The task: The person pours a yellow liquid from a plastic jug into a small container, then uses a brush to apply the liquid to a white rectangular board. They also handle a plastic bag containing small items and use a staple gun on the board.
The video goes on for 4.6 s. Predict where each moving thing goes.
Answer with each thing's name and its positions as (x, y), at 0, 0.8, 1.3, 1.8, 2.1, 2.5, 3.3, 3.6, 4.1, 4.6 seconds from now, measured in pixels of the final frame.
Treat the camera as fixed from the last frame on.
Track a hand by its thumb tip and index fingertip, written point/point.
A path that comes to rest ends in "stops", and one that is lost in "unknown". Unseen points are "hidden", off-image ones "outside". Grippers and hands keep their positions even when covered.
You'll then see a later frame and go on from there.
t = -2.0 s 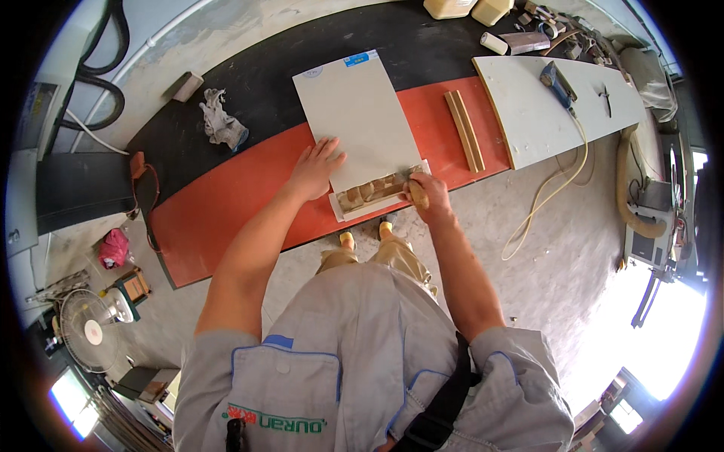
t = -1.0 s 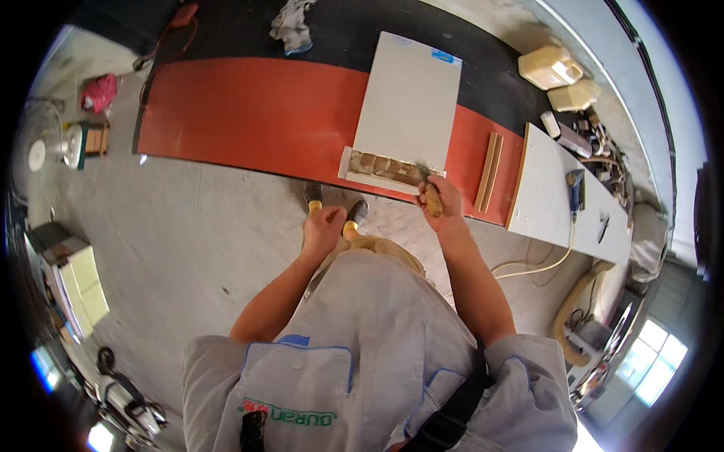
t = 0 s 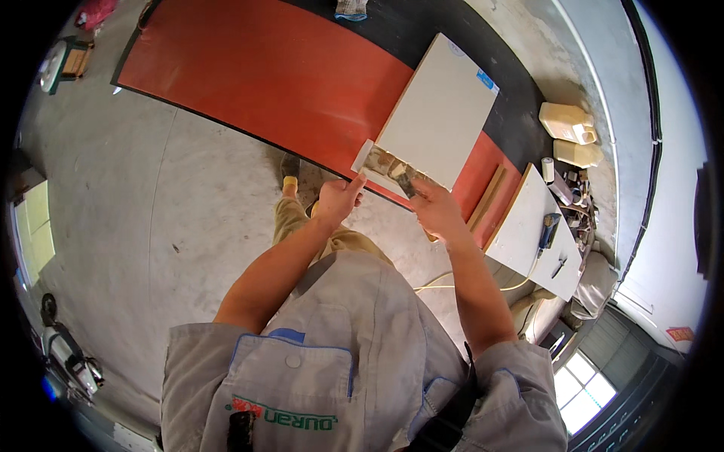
wooden-handled putty knife: (416, 201) (368, 187) (374, 190) (396, 180) (426, 194) (450, 219) (439, 225) (454, 211) (437, 208) (412, 205)
left hand: (363, 176)/(355, 198) (361, 183)/(349, 204) (365, 182)/(358, 202) (363, 180)/(355, 202) (355, 179)/(352, 196) (351, 178)/(349, 195) (351, 177)/(350, 194) (354, 179)/(353, 193) (359, 181)/(356, 202) (325, 192)/(324, 207)
right hand: (412, 196)/(407, 189) (366, 174)/(378, 165) (372, 178)/(378, 175) (393, 183)/(390, 177) (428, 197)/(418, 190) (447, 221)/(441, 212) (434, 219)/(437, 221) (448, 199)/(446, 205) (431, 193)/(430, 200) (416, 195)/(407, 198)

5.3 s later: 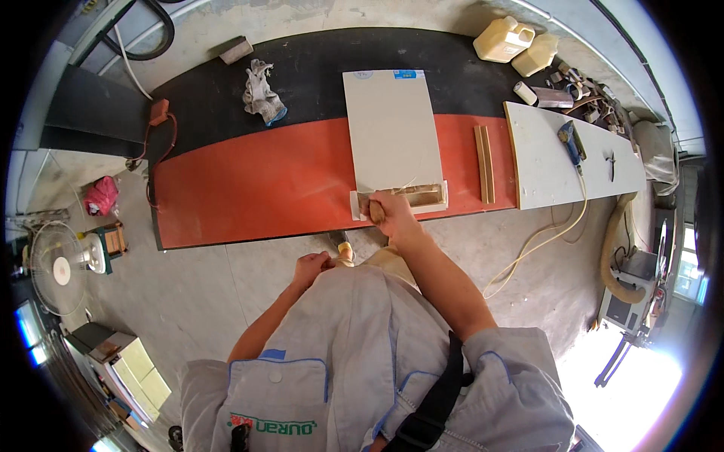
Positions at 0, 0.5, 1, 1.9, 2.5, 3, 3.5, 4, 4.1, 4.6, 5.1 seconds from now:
wooden-handled putty knife: (377, 208) (387, 221) (479, 242) (542, 302) (553, 294) (539, 289) (439, 325) (284, 343) (265, 335) (204, 295) (207, 291)
left hand: (325, 251)/(329, 260) (315, 247)/(318, 254) (378, 245)/(374, 250) (490, 234)/(483, 238) (457, 258)/(448, 261) (421, 332)/(419, 333) (380, 390)/(381, 394) (284, 387)/(286, 386) (267, 381)/(270, 381) (214, 345)/(216, 345) (177, 250)/(171, 244)
right hand: (371, 194)/(369, 200) (385, 206)/(380, 211) (481, 245)/(477, 226) (543, 302)/(545, 299) (553, 295)/(553, 292) (538, 289)/(536, 282) (437, 329)/(432, 319) (282, 347)/(279, 341) (261, 338)/(259, 333) (203, 303)/(204, 297) (203, 298)/(205, 297)

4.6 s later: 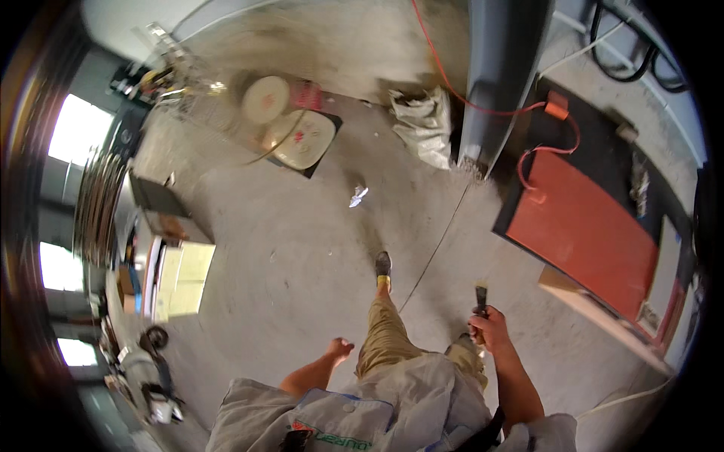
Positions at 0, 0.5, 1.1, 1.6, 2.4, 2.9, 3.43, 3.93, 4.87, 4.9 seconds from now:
wooden-handled putty knife: (481, 312) (442, 300) (439, 289) (527, 398) (650, 384) hidden (678, 274) (663, 266) (655, 336) (655, 338)
crumpled white paper with QR code: (359, 197) (359, 197) (401, 281) (531, 278) (623, 364) (647, 314) (640, 275) (639, 264) (639, 251) (639, 251)
left hand: (354, 346)/(350, 346) (360, 217)/(355, 206) (403, 266)/(410, 249) (561, 243)/(570, 244) (629, 405)/(641, 381) (661, 307)/(660, 309) (653, 266)/(652, 262) (652, 252)/(645, 258) (652, 246)/(645, 250) (652, 246)/(645, 250)
right hand: (473, 320)/(475, 313) (429, 304)/(434, 305) (413, 287)/(424, 287) (520, 379)/(530, 387) (645, 380)/(644, 381) unknown

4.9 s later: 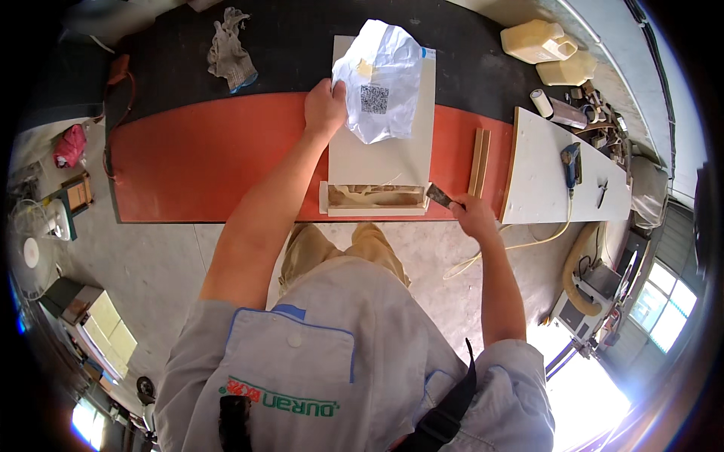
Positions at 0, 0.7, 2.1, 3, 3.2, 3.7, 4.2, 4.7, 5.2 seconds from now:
wooden-handled putty knife: (452, 206) (419, 198) (401, 116) (457, 214) (450, 210) (446, 204) (364, 202) (435, 202) (387, 195)
right hand: (449, 208)/(448, 206) (418, 197)/(422, 198) (406, 138)/(403, 118) (458, 213)/(461, 213) (450, 208)/(453, 208) (446, 203)/(446, 203) (364, 203)/(376, 205) (433, 203)/(439, 204) (388, 196)/(398, 200)

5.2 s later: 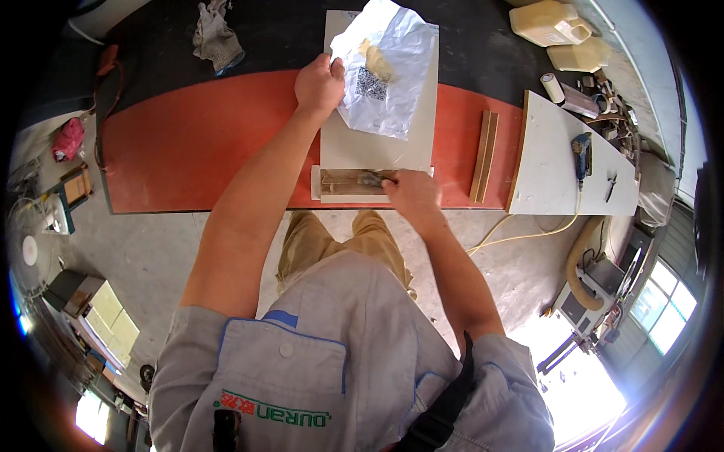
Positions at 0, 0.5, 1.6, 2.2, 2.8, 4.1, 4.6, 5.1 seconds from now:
wooden-handled putty knife: (387, 181) (430, 193) (396, 189) (364, 182) (454, 191) (445, 186) (441, 191) (377, 183)
right hand: (387, 182)/(399, 186) (428, 192)/(435, 195) (396, 188)/(407, 192) (366, 184)/(377, 185) (452, 190)/(460, 195) (444, 185)/(452, 189) (439, 192)/(446, 197) (380, 181)/(391, 185)

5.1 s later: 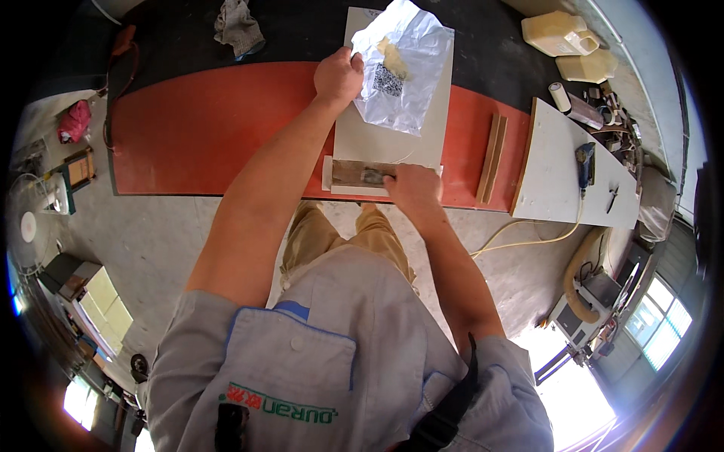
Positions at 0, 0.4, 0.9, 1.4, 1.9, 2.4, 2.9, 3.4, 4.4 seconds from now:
wooden-handled putty knife: (388, 179) (383, 183) (451, 151) (495, 105) (510, 88) stops
crumpled white paper with QR code: (399, 68) (398, 68) (395, 65) (476, 57) (496, 54) stops
grooved wooden strip: (492, 158) (492, 158) (492, 158) (492, 158) (492, 158) (409, 178) (382, 175) (386, 175) (383, 181)
left hand: (362, 56)/(351, 61) (359, 55)/(349, 61) (355, 55)/(347, 58) (440, 44)/(444, 46) (368, 122)/(364, 113) (389, 186)/(393, 168) (392, 198)/(396, 170) (392, 200)/(394, 172) (387, 198)/(391, 171)
right hand: (390, 177)/(400, 182) (384, 183)/(394, 188) (454, 150)/(463, 146) (493, 106)/(494, 107) (475, 175)/(487, 170) (433, 182)/(434, 173) (404, 182)/(404, 176) (406, 186)/(406, 175) (429, 196)/(432, 195)

